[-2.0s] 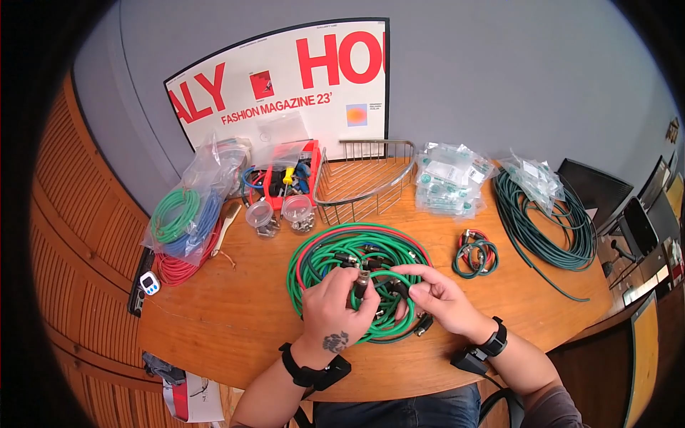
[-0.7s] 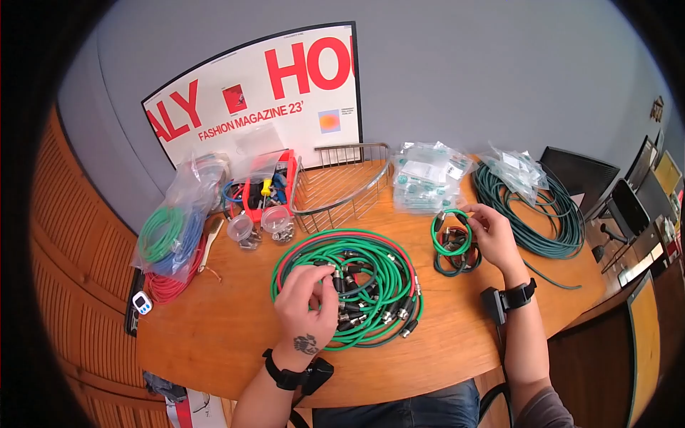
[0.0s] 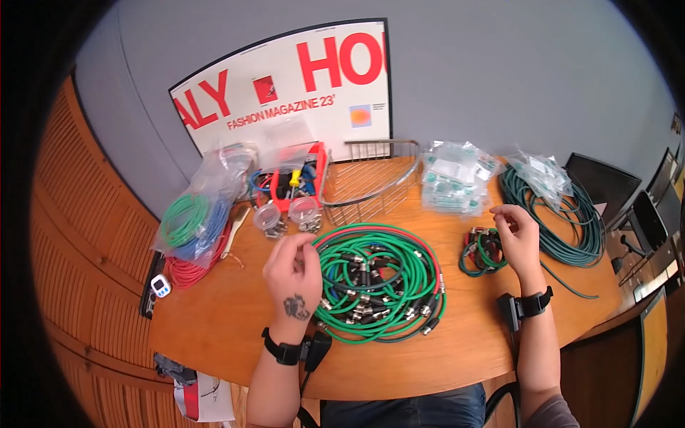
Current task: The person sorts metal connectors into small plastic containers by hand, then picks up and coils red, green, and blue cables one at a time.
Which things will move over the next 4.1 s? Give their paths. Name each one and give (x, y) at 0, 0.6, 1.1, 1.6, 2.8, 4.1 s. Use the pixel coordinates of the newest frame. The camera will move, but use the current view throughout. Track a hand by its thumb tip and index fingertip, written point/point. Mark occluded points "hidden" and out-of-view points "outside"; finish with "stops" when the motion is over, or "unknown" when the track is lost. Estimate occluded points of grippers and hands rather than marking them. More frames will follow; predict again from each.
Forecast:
short dark green cable with connectors: (369, 274) (363, 272) (382, 261) (403, 255) (433, 240) (405, 260)
left hand: (310, 247)/(313, 240) (322, 271)/(326, 266) (331, 249)/(336, 239) (351, 256)/(349, 255) (387, 288)/(400, 265) (381, 272)/(388, 258)
right hand: (498, 218)/(494, 214) (420, 275)/(414, 258) (411, 275)/(409, 258) (434, 261)/(421, 262) (450, 255)/(430, 254) (419, 275)/(418, 247)

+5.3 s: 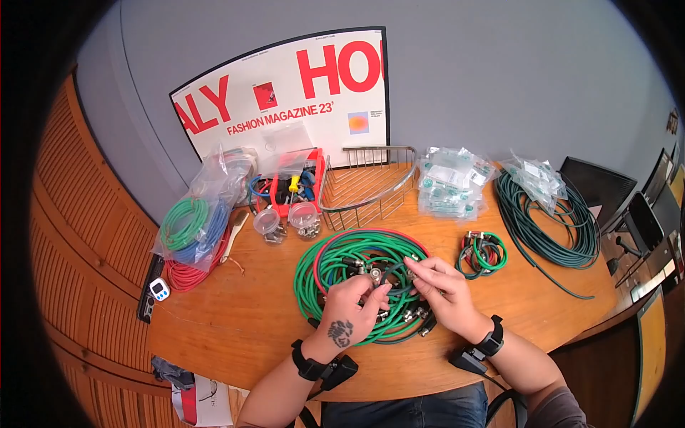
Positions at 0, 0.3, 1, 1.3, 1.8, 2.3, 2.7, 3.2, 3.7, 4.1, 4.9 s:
short dark green cable with connectors: (396, 281) (401, 282) (403, 276) (407, 280) (410, 296) (417, 294) (423, 291) (406, 294) (420, 295) (414, 297) (406, 302)
left hand: (388, 288)/(384, 290) (384, 287)/(385, 284) (385, 283)/(390, 284) (385, 280)/(385, 264) (387, 292)/(404, 275) (389, 289)/(402, 286) (394, 294)/(406, 289) (384, 283)/(389, 276) (404, 305)/(411, 295) (398, 303)/(404, 295) (391, 298)/(392, 285)
right hand: (418, 282)/(406, 257) (414, 287)/(411, 260) (409, 293)/(410, 250) (419, 277)/(410, 259) (416, 288)/(406, 276) (420, 282)/(410, 273) (425, 275)/(417, 273) (423, 287)/(416, 278) (414, 292)/(413, 287) (418, 280)/(403, 284) (405, 295)/(397, 286)

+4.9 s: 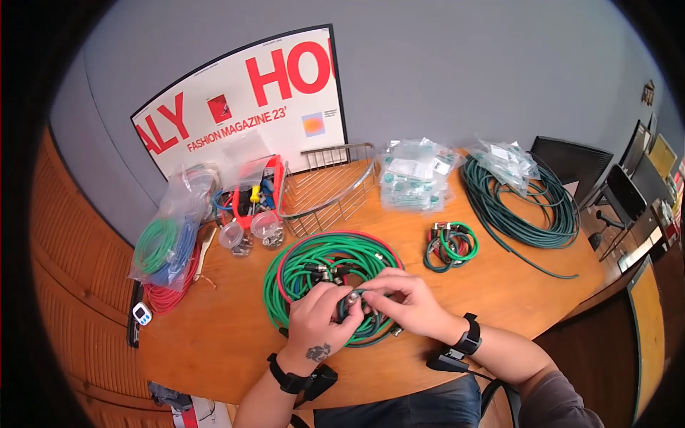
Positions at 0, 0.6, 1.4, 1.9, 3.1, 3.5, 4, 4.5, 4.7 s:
short dark green cable with connectors: (359, 308) (424, 237) (421, 250) stops
short red cable with connectors: (341, 271) (341, 271) (342, 271) (339, 253) (373, 235) (378, 258) (351, 246) (359, 262) (359, 268)
left hand: (354, 302)/(352, 289) (332, 282)/(328, 274) (288, 269)/(279, 267) (283, 259)/(280, 259) (343, 282)/(350, 276) (318, 271)/(324, 264) (312, 269)/(304, 251) (323, 275)/(317, 249) (320, 274)/(313, 246)
right hand: (368, 298)/(359, 290) (433, 227)/(431, 222) (396, 268)/(401, 260) (405, 248)/(406, 239) (386, 269)/(364, 264) (382, 275)/(369, 274) (383, 277)/(371, 279) (387, 274)/(378, 282) (391, 271)/(379, 281)

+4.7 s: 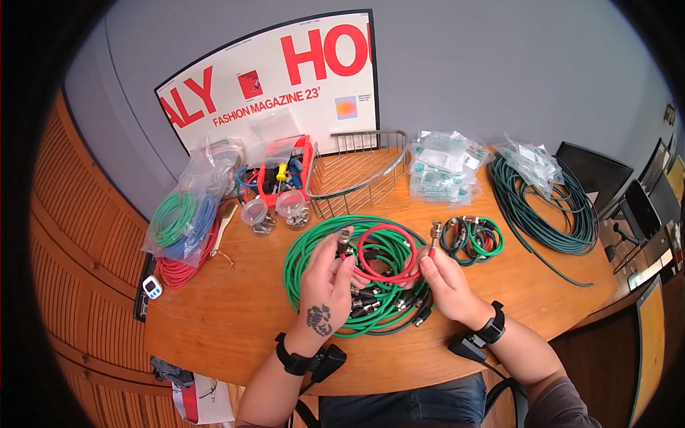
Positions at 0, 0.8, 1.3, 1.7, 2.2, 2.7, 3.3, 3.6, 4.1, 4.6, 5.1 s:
short red cable with connectors: (387, 254) (392, 257) (390, 262) (392, 259) (390, 257) (405, 267) (405, 280) (397, 291) (424, 268) (493, 256) (489, 260)
left hand: (349, 257)/(345, 228) (362, 267)/(361, 244) (364, 269)/(363, 246) (365, 268)/(366, 246) (365, 266)/(367, 245) (367, 265)/(357, 241) (391, 289)/(387, 262) (384, 285)/(382, 263) (377, 281)/(377, 260) (293, 235)/(298, 225) (318, 258)/(309, 253)
right hand: (423, 258)/(408, 268) (425, 256)/(437, 216) (415, 263)/(408, 245) (415, 259)/(422, 224) (415, 265)/(410, 235) (422, 256)/(410, 239) (416, 260)/(405, 251) (406, 271)/(396, 258) (434, 252)/(425, 241) (498, 235)/(493, 230) (428, 258)/(431, 245)

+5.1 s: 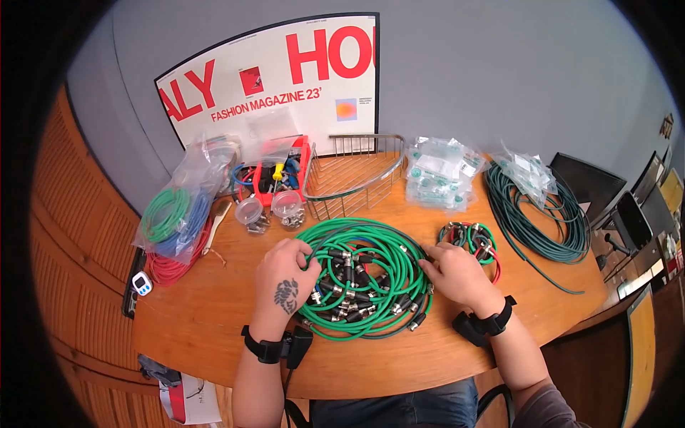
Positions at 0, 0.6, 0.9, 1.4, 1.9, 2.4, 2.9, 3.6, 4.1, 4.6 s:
short dark green cable with connectors: (367, 264) (377, 229) (373, 243) (397, 231) (385, 247) (385, 241) (383, 252) (387, 266) (394, 282) (405, 280)
left hand: (315, 260)/(305, 254) (352, 262)/(355, 252) (380, 281)/(388, 263) (375, 275)/(380, 263) (352, 259)/(354, 257) (351, 260)/(355, 253) (360, 265)/(358, 247) (367, 273)/(365, 272) (376, 284)/(374, 280) (379, 280)/(386, 270)
right hand: (425, 263)/(427, 250) (413, 265)/(411, 232) (403, 281)/(380, 260) (410, 267)/(397, 261) (415, 259)/(404, 257) (410, 265)/(401, 257) (403, 269)/(391, 262) (409, 265)/(403, 241) (410, 277)/(404, 254) (409, 274)/(399, 248)

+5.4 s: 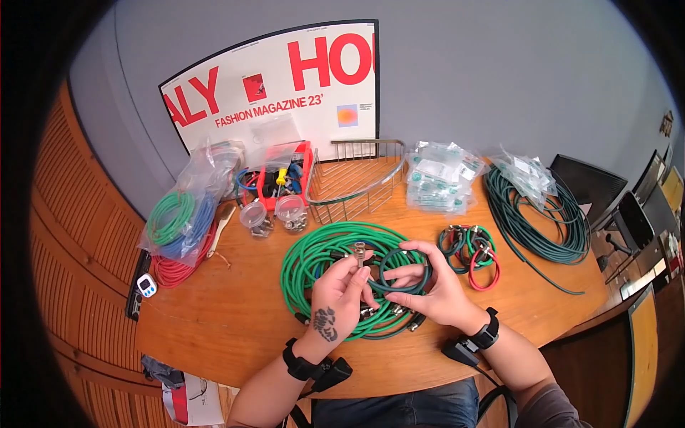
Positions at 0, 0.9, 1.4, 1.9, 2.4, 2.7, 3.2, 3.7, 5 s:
short dark green cable with connectors: (404, 272) (399, 286) (401, 286) (404, 282) (472, 265) (459, 269) stops
short bright green cable with connectors: hidden hidden hidden hidden (357, 269) (357, 269) (357, 272) (352, 260) (370, 281)
left hand: (368, 270)/(372, 256) (376, 285)/(386, 275) (387, 293)/(393, 278) (382, 286)/(385, 271) (307, 241)/(312, 236) (302, 242)/(302, 236) (318, 258)/(315, 252) (311, 245)/(310, 236) (359, 277)/(355, 266)
right hand: (393, 301)/(400, 247) (403, 288)/(391, 264) (416, 265)/(400, 265) (415, 269)/(401, 259) (479, 253)/(473, 246) (447, 251)/(444, 243) (409, 269)/(403, 255) (407, 279)/(398, 274) (403, 278)/(397, 265)

